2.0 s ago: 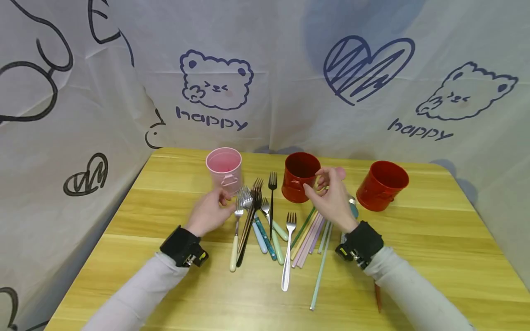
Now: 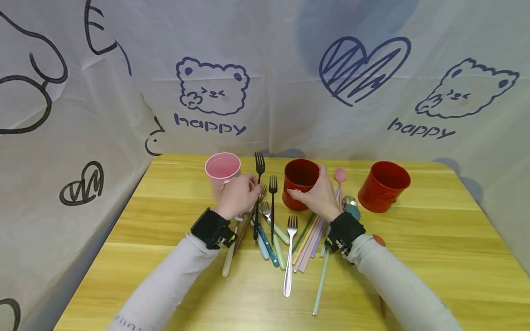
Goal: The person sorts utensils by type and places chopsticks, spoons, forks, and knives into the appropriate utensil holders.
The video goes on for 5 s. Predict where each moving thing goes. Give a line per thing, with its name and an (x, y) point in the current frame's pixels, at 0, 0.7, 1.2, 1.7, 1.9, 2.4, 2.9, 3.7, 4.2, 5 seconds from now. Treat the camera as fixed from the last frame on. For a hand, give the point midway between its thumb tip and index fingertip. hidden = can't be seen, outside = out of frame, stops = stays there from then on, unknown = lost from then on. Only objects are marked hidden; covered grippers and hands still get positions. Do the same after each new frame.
black fork: (258, 193) (290, 133) (297, 160) (303, 167) stops
cream-handled fork: (233, 241) (233, 241) (233, 241) (233, 241) (233, 241) (233, 241) (233, 241) (228, 239) (227, 240) (243, 205)
left hand: (257, 186) (287, 132) (295, 157) (283, 167) (278, 171) (256, 189) (232, 219) (237, 227) (233, 223) (248, 192)

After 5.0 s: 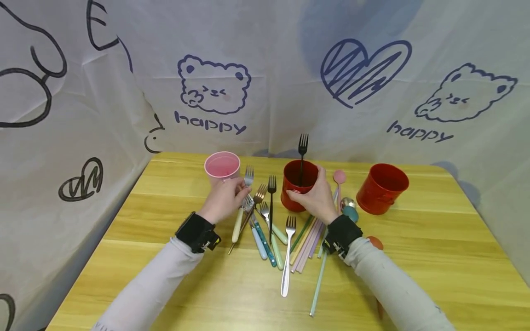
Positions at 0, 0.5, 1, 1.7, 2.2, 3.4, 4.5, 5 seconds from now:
cream-handled fork: (243, 204) (262, 166) (281, 137) (295, 163) (300, 170) stops
left hand: (248, 191) (264, 157) (280, 135) (294, 158) (282, 164) (247, 206) (250, 212) (250, 214)

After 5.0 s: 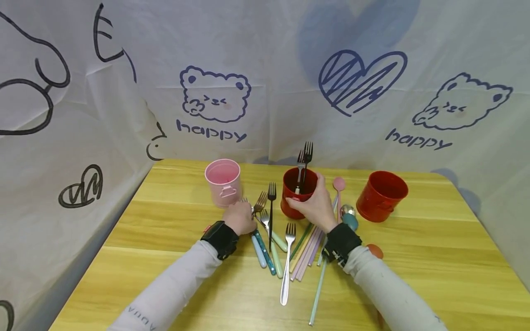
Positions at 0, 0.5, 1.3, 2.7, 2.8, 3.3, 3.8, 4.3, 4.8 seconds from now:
copper fork: (248, 224) (245, 225) (253, 216) (292, 145) (295, 150) (298, 171) stops
left hand: (250, 221) (248, 220) (256, 206) (292, 143) (295, 146) (295, 164) (280, 172) (264, 202) (265, 204)

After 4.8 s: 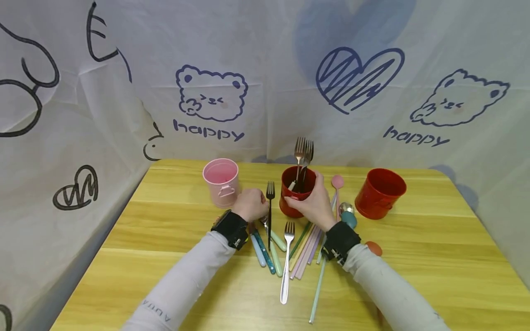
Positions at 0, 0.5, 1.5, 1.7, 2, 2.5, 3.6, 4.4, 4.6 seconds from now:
black fork: (269, 215) (269, 215) (269, 212) (268, 211) (265, 209) (261, 201) (272, 158) (292, 152) (296, 157)
left hand: (263, 204) (271, 204) (266, 205) (265, 204) (264, 200) (262, 192) (273, 153) (293, 149) (296, 154)

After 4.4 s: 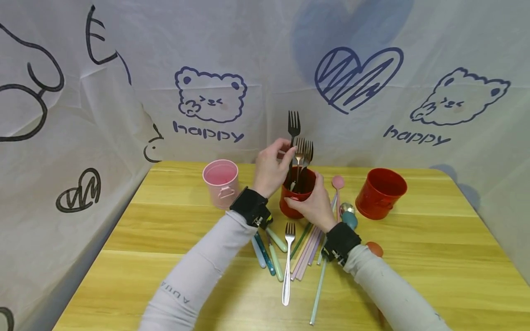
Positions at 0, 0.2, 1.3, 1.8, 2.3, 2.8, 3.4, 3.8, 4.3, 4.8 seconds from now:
black fork: (291, 153) (295, 158) (307, 173) stops
mint-handled fork: (272, 247) (272, 247) (272, 247) (272, 247) (272, 247) (271, 246) (271, 246) (268, 244) (268, 233) (270, 228)
left hand: (292, 150) (295, 155) (274, 175) (257, 194) (263, 222) (269, 235) (269, 237) (267, 238) (269, 226) (268, 216)

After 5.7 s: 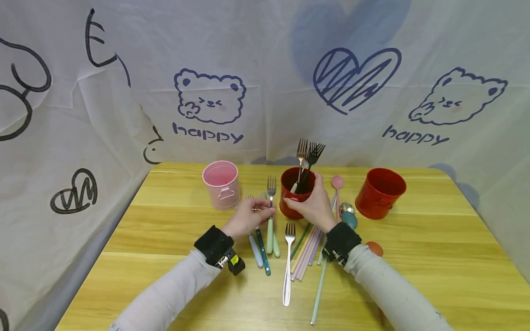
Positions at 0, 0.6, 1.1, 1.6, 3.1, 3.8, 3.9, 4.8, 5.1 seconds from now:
mint-handled fork: (271, 214) (273, 186) (282, 152) (291, 164) hidden hidden hidden hidden hidden
light-blue-handled fork: (251, 236) (251, 236) (251, 236) (251, 236) (251, 236) (250, 235) (250, 237) (241, 235) (240, 236)
left hand: (273, 208) (275, 180) (283, 151) (291, 159) (245, 218) (251, 232) (251, 231) (242, 228) (241, 230)

